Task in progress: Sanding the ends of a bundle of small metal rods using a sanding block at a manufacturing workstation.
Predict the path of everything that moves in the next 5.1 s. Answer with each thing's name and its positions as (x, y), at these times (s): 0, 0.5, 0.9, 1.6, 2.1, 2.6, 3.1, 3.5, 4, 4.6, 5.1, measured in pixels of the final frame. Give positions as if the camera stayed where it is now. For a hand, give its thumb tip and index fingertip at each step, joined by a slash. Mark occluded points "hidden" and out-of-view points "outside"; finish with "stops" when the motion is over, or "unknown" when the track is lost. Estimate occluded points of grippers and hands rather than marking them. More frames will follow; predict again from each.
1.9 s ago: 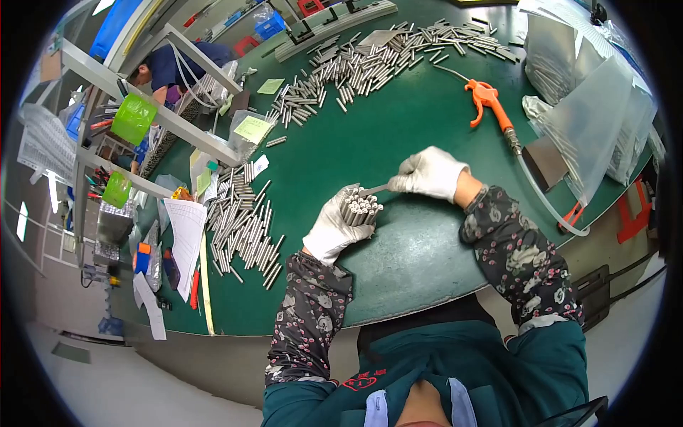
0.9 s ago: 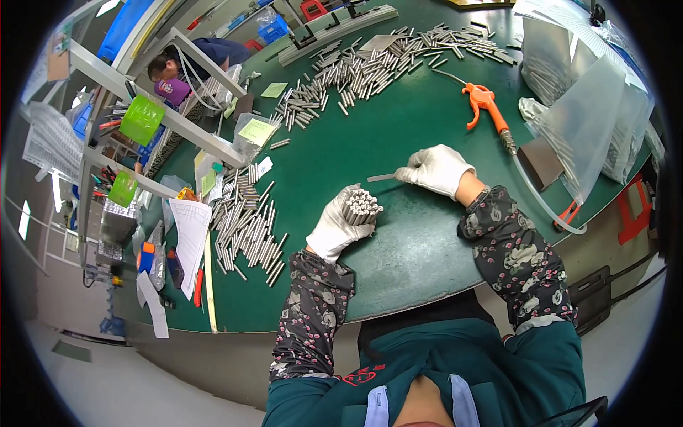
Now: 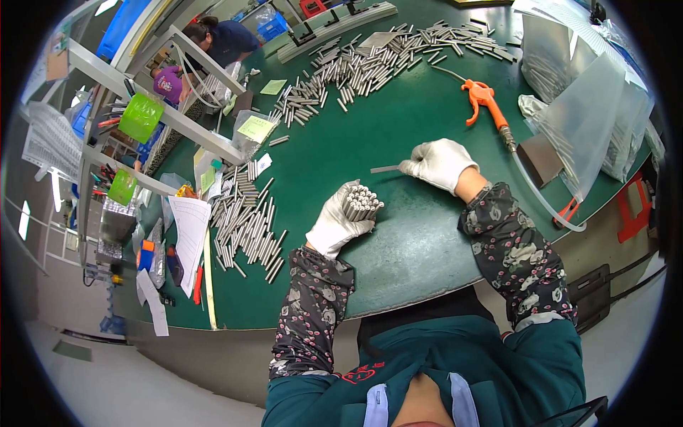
bundle of small metal rods: (361, 203) (357, 199) (372, 201) (371, 197) (370, 196) (370, 195) (372, 195) (376, 193) (373, 193) (373, 194) (382, 195)
thin red-handled metal file: (394, 168) (419, 161) stops
dark brown sanding block: (540, 160) (540, 160) (540, 160) (540, 160) (540, 160) (540, 160) (540, 160) (536, 153) (427, 178) (378, 152) (381, 168)
left hand: (373, 229)/(364, 183) (377, 221)/(364, 182) (388, 218)/(367, 180) (370, 183)/(370, 162) (391, 197)/(365, 157) (396, 202)/(365, 157) (390, 213)/(366, 161) (393, 210)/(365, 157) (390, 202)/(358, 154) (383, 187)/(369, 148) (393, 198)/(361, 150)
right hand: (401, 170)/(417, 168) (374, 215)/(366, 182) (375, 212)/(367, 183) (375, 211)/(376, 187) (377, 212)/(377, 188) (379, 209)/(378, 184) (516, 153)/(521, 134) (542, 169)/(551, 150) (458, 195)/(441, 152) (402, 165)/(388, 144) (401, 180)/(390, 161)

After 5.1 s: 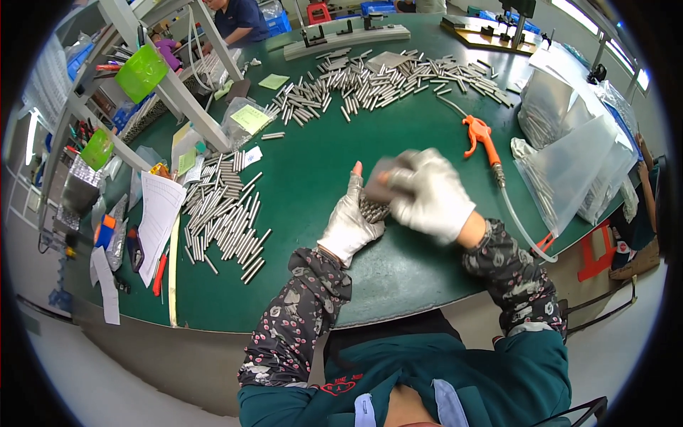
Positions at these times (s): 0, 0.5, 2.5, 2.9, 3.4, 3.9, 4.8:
bundle of small metal rods: (372, 209) (370, 215) (370, 211) (365, 213) (364, 215) (349, 219) (352, 218)
dark brown sanding block: (386, 181) (379, 191) (401, 161) (373, 188) (430, 191) stops
left hand: (385, 213)/(357, 162) (385, 223)/(357, 159) (394, 211)/(377, 172) (383, 215)/(353, 166) (384, 234)/(359, 167) (375, 243)/(336, 172) (381, 237)/(339, 170)
right hand: (399, 197)/(390, 176) (391, 204)/(379, 186) (398, 191)/(391, 174) (394, 204)/(385, 186) (371, 227)/(371, 198) (355, 231)/(355, 208) (357, 238)/(358, 207)

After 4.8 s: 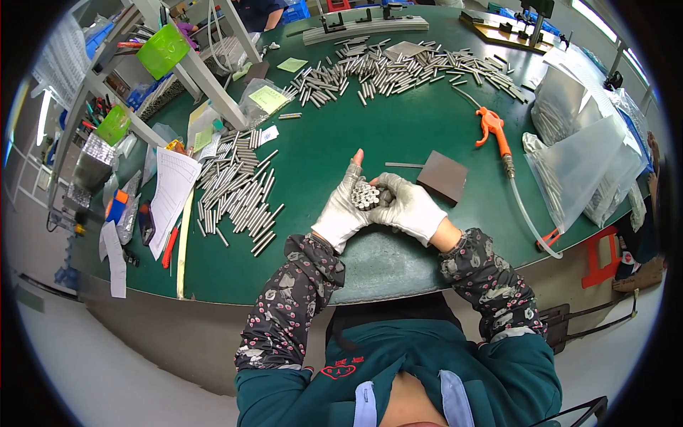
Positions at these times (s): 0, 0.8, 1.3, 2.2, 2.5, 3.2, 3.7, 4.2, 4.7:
dark brown sanding block: (442, 177) (417, 158) (425, 150) (384, 177) (390, 165) (379, 172) (392, 157) (386, 161) (397, 157)
left hand: (393, 216)/(357, 151) (385, 215)/(368, 157) (386, 215)/(368, 159) (386, 210)/(363, 151) stops
right hand: (370, 216)/(373, 187) (405, 187)/(403, 154) (408, 183)/(407, 155) (401, 181)/(399, 156) (393, 184)/(386, 161) (381, 190)/(377, 165) (390, 179)/(388, 153) (387, 184)/(384, 159) (394, 177)/(393, 154)

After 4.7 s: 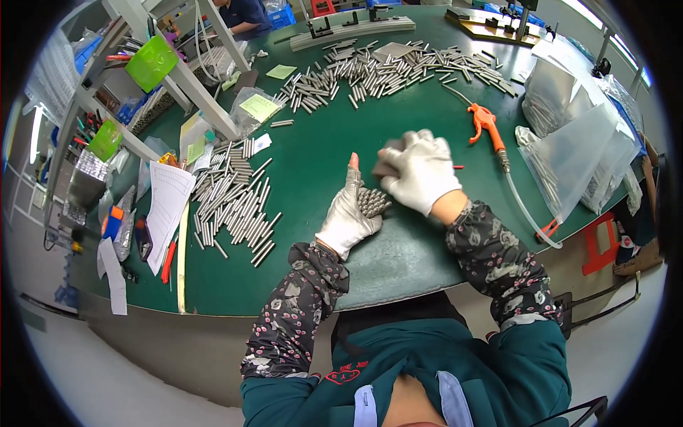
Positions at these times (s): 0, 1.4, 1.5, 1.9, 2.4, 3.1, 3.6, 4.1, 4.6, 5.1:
bundle of small metal rods: (372, 202) (352, 203) (337, 191) (335, 206) (337, 204) (348, 205) (351, 214) stops
dark brown sanding block: (393, 159) (425, 176) (425, 176) (425, 176) (425, 176) (415, 173) (368, 179) (359, 175) (372, 165) (405, 184)
left hand: (381, 217)/(354, 156) (381, 219)/(369, 200) (363, 200)/(348, 188) (362, 215)/(361, 187) (358, 219)/(361, 194) (365, 224)/(353, 190) (370, 220)/(358, 183) (368, 219)/(360, 186) (369, 225)/(363, 194) (368, 228)/(359, 191)
right hand: (391, 180)/(388, 156) (355, 215)/(356, 185) (349, 210)/(352, 171) (351, 237)/(329, 189) (358, 227)/(336, 181) (402, 198)/(412, 144) (374, 215)/(360, 198) (369, 199)/(354, 186) (375, 193)/(365, 172) (398, 207)/(400, 176)

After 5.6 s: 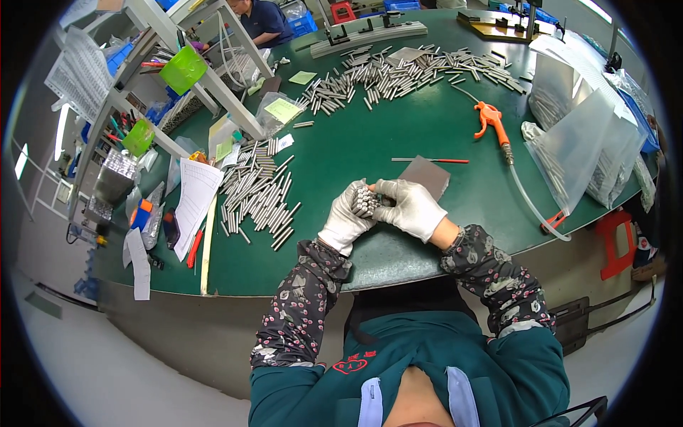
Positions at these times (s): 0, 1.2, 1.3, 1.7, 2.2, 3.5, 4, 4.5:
right hand: (373, 213)/(372, 188) (364, 208)/(366, 187) (364, 209)/(366, 187) (365, 209)/(366, 185) (366, 210)/(366, 187) (427, 184)/(423, 163) (385, 195)/(384, 189) (386, 188)/(384, 183)

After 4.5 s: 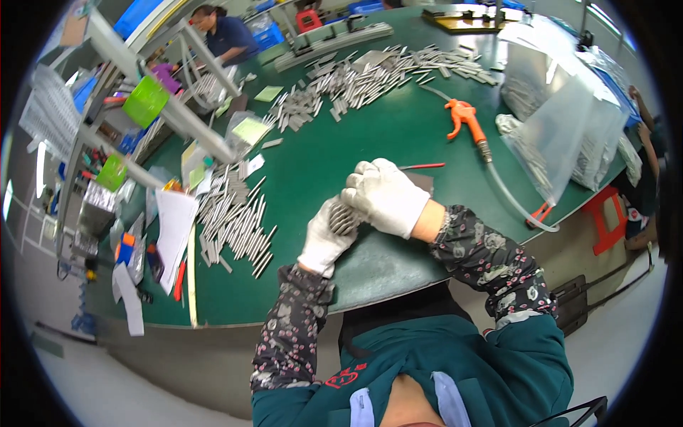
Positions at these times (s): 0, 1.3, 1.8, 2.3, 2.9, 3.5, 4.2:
orange air blow gun: (463, 115) (467, 320) (462, 248) (452, 245) (454, 259) (462, 250) (458, 206)
left hand: (354, 227)/(346, 201) (341, 206)/(347, 210) (352, 222)/(351, 213) (358, 226)/(354, 210) (341, 202)/(346, 214) (345, 223)/(343, 201) (355, 232)/(345, 203)
right hand: (357, 205)/(354, 200) (482, 358)/(448, 342) (470, 279)/(470, 269) (463, 274)/(465, 262) (466, 284)/(466, 274) (471, 281)/(471, 274) (467, 233)/(467, 226)

